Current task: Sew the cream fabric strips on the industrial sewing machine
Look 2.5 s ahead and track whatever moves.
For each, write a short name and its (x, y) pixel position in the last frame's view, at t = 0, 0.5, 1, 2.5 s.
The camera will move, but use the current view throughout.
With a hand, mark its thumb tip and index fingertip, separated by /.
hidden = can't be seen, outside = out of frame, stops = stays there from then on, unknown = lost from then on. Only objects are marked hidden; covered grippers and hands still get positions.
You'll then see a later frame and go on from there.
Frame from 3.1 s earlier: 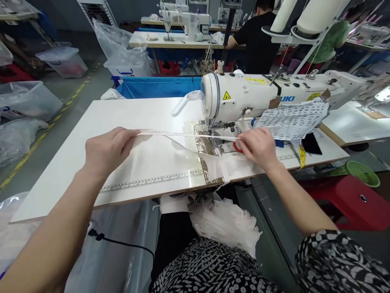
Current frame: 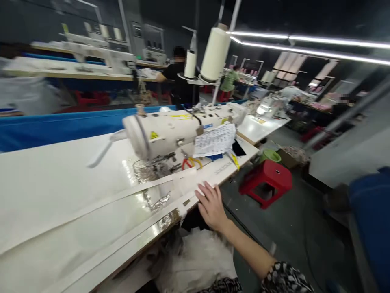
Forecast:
cream fabric strip: (91, 232) (108, 225) (99, 230) (127, 180)
right hand: (154, 204)/(148, 193) (148, 201)/(145, 189) (153, 203)/(150, 191) (132, 175)/(134, 175)

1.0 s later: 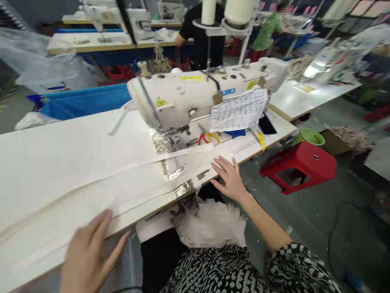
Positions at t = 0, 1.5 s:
cream fabric strip: (116, 195) (142, 155)
right hand: (166, 179)/(163, 168) (146, 151)/(149, 151)

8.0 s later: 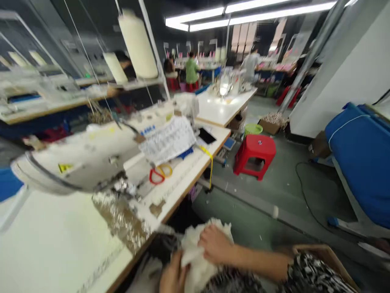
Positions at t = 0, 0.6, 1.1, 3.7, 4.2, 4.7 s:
cream fabric strip: (193, 254) (191, 223) (132, 243) hidden (134, 223) (108, 215)
left hand: (136, 260)/(140, 252) (136, 251)/(137, 241) outside unknown
right hand: (153, 254)/(154, 247) (156, 242)/(149, 231) (132, 232)/(118, 234) unknown

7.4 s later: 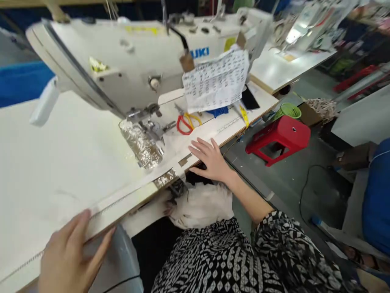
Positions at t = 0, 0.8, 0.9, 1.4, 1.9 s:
cream fabric strip: hidden (196, 201) (192, 202) (177, 208) (134, 162)
right hand: (146, 166)/(144, 151) (158, 204)/(163, 209) (155, 209)/(159, 213) (169, 188)/(170, 189) (163, 147)/(152, 143)

